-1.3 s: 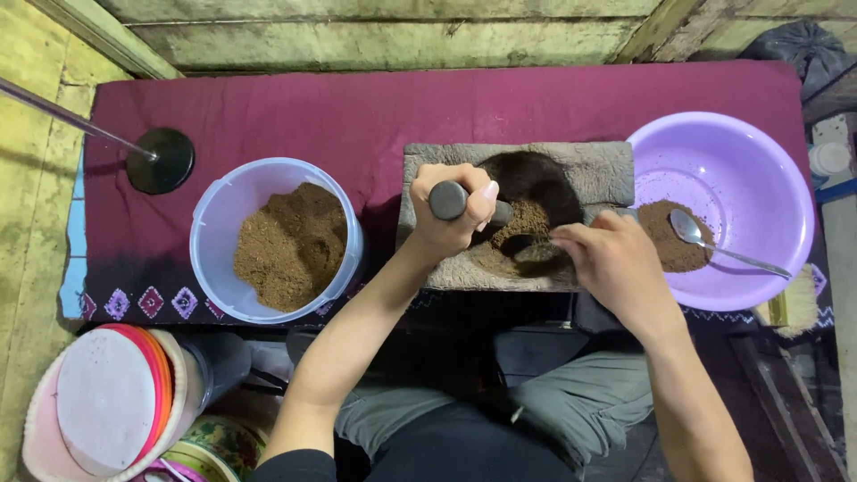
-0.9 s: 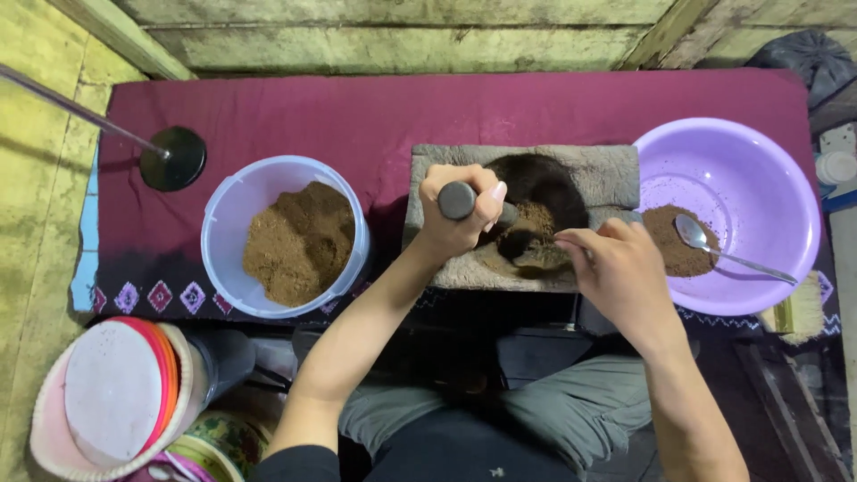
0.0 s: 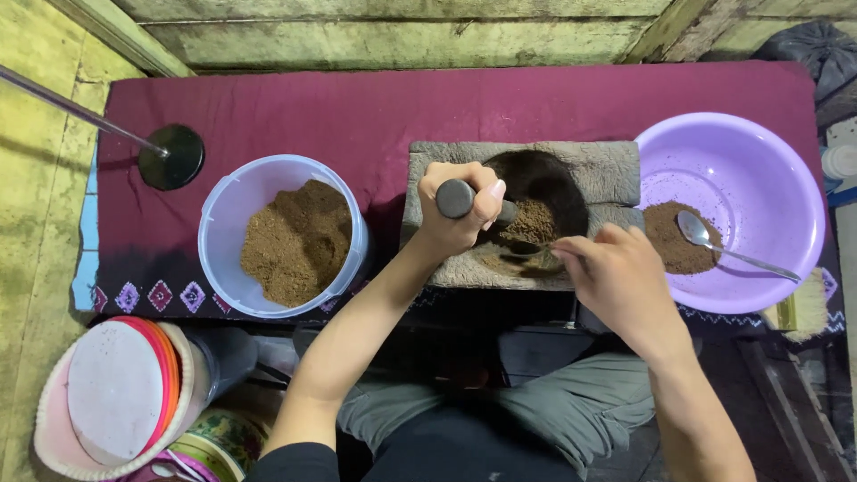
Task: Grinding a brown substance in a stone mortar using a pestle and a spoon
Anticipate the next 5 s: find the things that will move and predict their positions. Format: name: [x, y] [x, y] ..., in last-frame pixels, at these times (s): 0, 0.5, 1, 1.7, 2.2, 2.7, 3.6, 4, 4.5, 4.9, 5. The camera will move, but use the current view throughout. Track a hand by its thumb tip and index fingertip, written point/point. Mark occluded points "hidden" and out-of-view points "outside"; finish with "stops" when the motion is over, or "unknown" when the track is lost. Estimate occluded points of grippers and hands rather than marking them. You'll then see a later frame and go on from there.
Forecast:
dark grey cylindrical pestle: [482, 206] [485, 205] [485, 239] [458, 231] [463, 236] [464, 236] [460, 243] [468, 245] [462, 248] [473, 258] [477, 264]
dark metal spoon: [552, 249] [550, 239] [537, 244] [536, 214] [532, 225] [531, 232] [579, 218] [554, 224] [555, 238] [555, 198] [554, 201]
left hand: [508, 177]/[488, 219] [511, 177]/[491, 219] [514, 229]/[486, 269] [473, 222]/[458, 261] [477, 222]/[463, 260] [481, 222]/[468, 260] [483, 233]/[467, 268] [492, 240]/[478, 275] [483, 240]/[470, 274] [495, 255]/[477, 291] [502, 263]/[480, 301]
right hand: [570, 250]/[560, 253] [566, 234]/[564, 236] [544, 249]/[542, 245] [545, 218]/[539, 214] [539, 229]/[534, 226] [536, 237]/[531, 233] [590, 226]/[582, 227] [568, 237]/[560, 231] [569, 241]/[560, 237] [571, 205]/[566, 204] [570, 210]/[565, 208]

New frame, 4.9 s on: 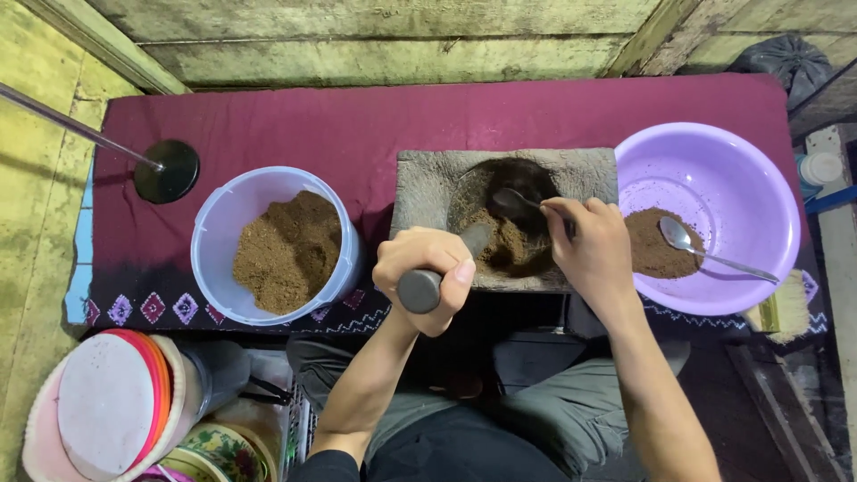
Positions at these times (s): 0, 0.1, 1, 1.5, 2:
dark grey cylindrical pestle: [450, 261] [454, 266] [471, 259] [471, 262] [456, 272]
left hand: [471, 258]/[455, 292] [476, 265]/[458, 301] [488, 268]/[472, 280] [492, 269]/[476, 289] [476, 281]/[457, 310]

